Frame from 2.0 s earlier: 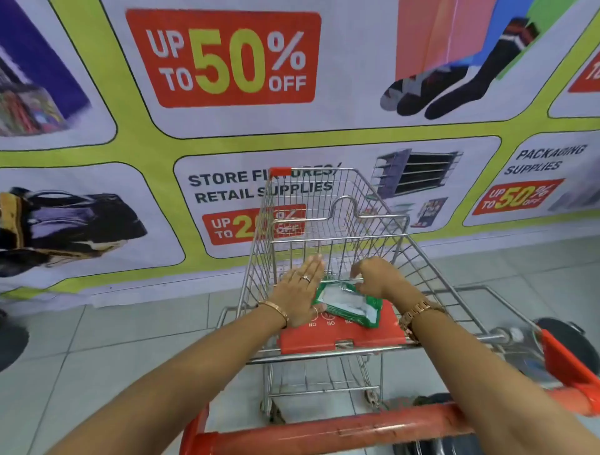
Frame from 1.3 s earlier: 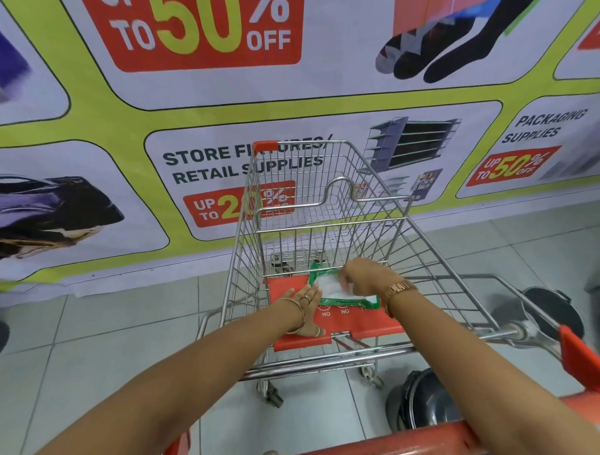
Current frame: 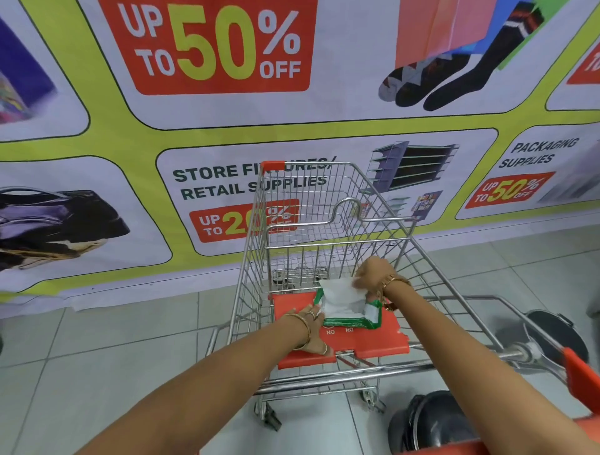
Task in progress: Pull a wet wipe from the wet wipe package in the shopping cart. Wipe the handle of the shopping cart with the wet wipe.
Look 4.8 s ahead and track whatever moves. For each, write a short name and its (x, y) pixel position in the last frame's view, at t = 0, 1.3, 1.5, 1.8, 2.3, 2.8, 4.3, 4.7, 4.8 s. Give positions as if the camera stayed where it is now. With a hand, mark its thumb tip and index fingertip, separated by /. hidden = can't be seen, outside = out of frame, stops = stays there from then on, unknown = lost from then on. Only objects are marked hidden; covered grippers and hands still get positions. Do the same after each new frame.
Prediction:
white wet wipe: (343, 294) (342, 264) (340, 258) (337, 281) (392, 386) (393, 451) outside outside outside
left hand: (330, 350)/(324, 310) (336, 245)/(329, 257) (315, 246)/(315, 248) (289, 255)/(291, 273) (256, 367)/(272, 363) (272, 436)/(281, 427) (268, 435)/outside (228, 407)/(225, 376) (241, 409)/(226, 375)
right hand: (357, 282)/(360, 287) (346, 261)/(358, 274) (358, 264)/(367, 282) (397, 271)/(394, 278) (481, 378)/(491, 397) (482, 425)/(496, 445) (492, 408)/(479, 395) (317, 452)/(338, 431) outside/(321, 453)

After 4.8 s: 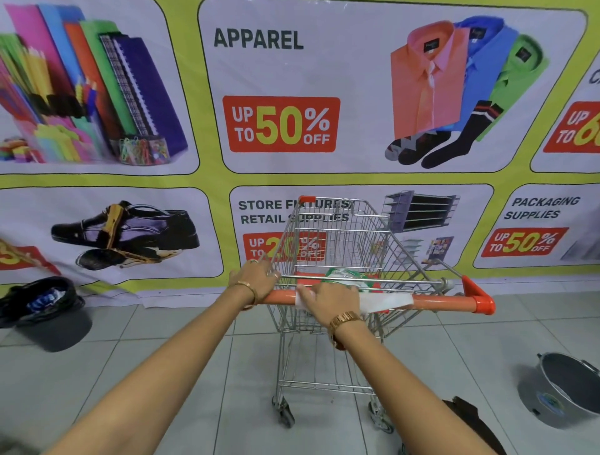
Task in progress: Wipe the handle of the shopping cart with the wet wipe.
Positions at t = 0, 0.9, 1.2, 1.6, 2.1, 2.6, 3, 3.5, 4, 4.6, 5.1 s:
white wet wipe: (360, 301) (395, 301) (361, 300) (384, 304) (408, 304) (408, 305) (384, 306) (362, 305) (374, 306) (424, 308) (455, 311)
left hand: (277, 271)/(270, 266) (276, 275)/(274, 264) (273, 273)/(270, 258) (277, 275)/(274, 259) (279, 277)/(277, 261) (277, 278)/(274, 261) (275, 279)/(274, 262) (275, 276)/(275, 258) (276, 274)/(275, 254) (290, 276)/(283, 252) (320, 279)/(311, 261)
right hand: (300, 283)/(314, 298) (347, 284)/(354, 303) (310, 283)/(318, 293) (332, 285)/(337, 301) (355, 287)/(361, 303) (359, 290)/(361, 300) (334, 290)/(334, 297) (307, 301)/(310, 305) (317, 291)/(320, 294) (370, 285)/(371, 297) (396, 291)/(396, 295)

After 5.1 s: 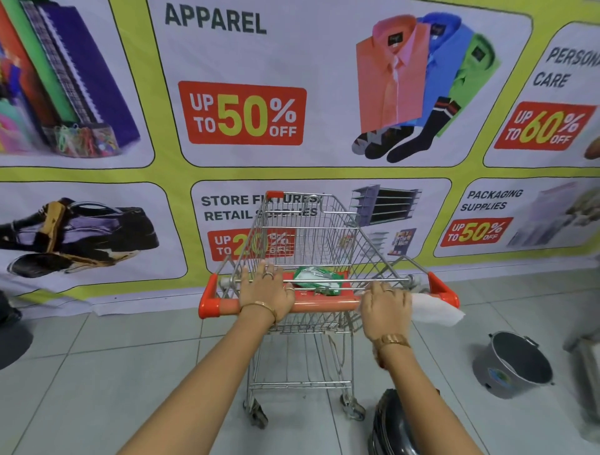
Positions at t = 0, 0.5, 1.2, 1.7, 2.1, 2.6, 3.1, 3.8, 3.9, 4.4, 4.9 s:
white wet wipe: (422, 308) (421, 308) (402, 307) (409, 305) (400, 300) (436, 302) (419, 305) (414, 304) (453, 307) (395, 279) (525, 331)
left hand: (288, 281)/(279, 262) (287, 281)/(279, 264) (283, 281)/(275, 264) (283, 281)/(275, 265) (319, 273)/(308, 243) (328, 279)/(320, 258) (329, 280)/(321, 260) (325, 281)/(317, 263) (326, 281)/(318, 263) (351, 258)/(350, 257) (512, 322)/(514, 332)
right hand: (365, 290)/(365, 294) (368, 288)/(368, 293) (358, 294)/(356, 296) (358, 293)/(356, 295) (350, 290)/(351, 294) (384, 288)/(380, 296) (370, 284)/(371, 295) (377, 288)/(371, 297) (407, 287)/(399, 294) (409, 257)/(400, 250) outside

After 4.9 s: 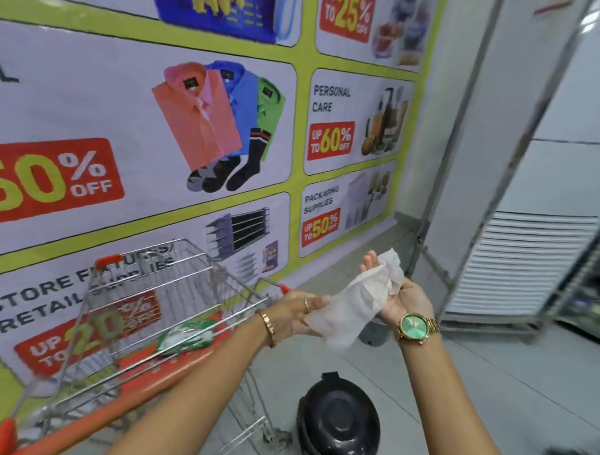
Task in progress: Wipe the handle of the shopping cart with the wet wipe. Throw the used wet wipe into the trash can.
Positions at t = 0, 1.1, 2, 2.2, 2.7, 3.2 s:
white wet wipe: (357, 300) (401, 365) (337, 422) stops
black trash can lid: (339, 417) (339, 417) (339, 417) (339, 417) (339, 417) (357, 363)
left hand: (333, 308)/(335, 316) (384, 328)/(382, 330) (330, 376)/(330, 380) (333, 373)/(332, 378) (341, 364)/(333, 354) (347, 368)/(340, 358)
right hand: (384, 267)/(371, 256) (444, 354)/(437, 351) (364, 392)/(362, 398) (364, 383)/(364, 380) (360, 358)/(365, 363) (374, 355)/(380, 362)

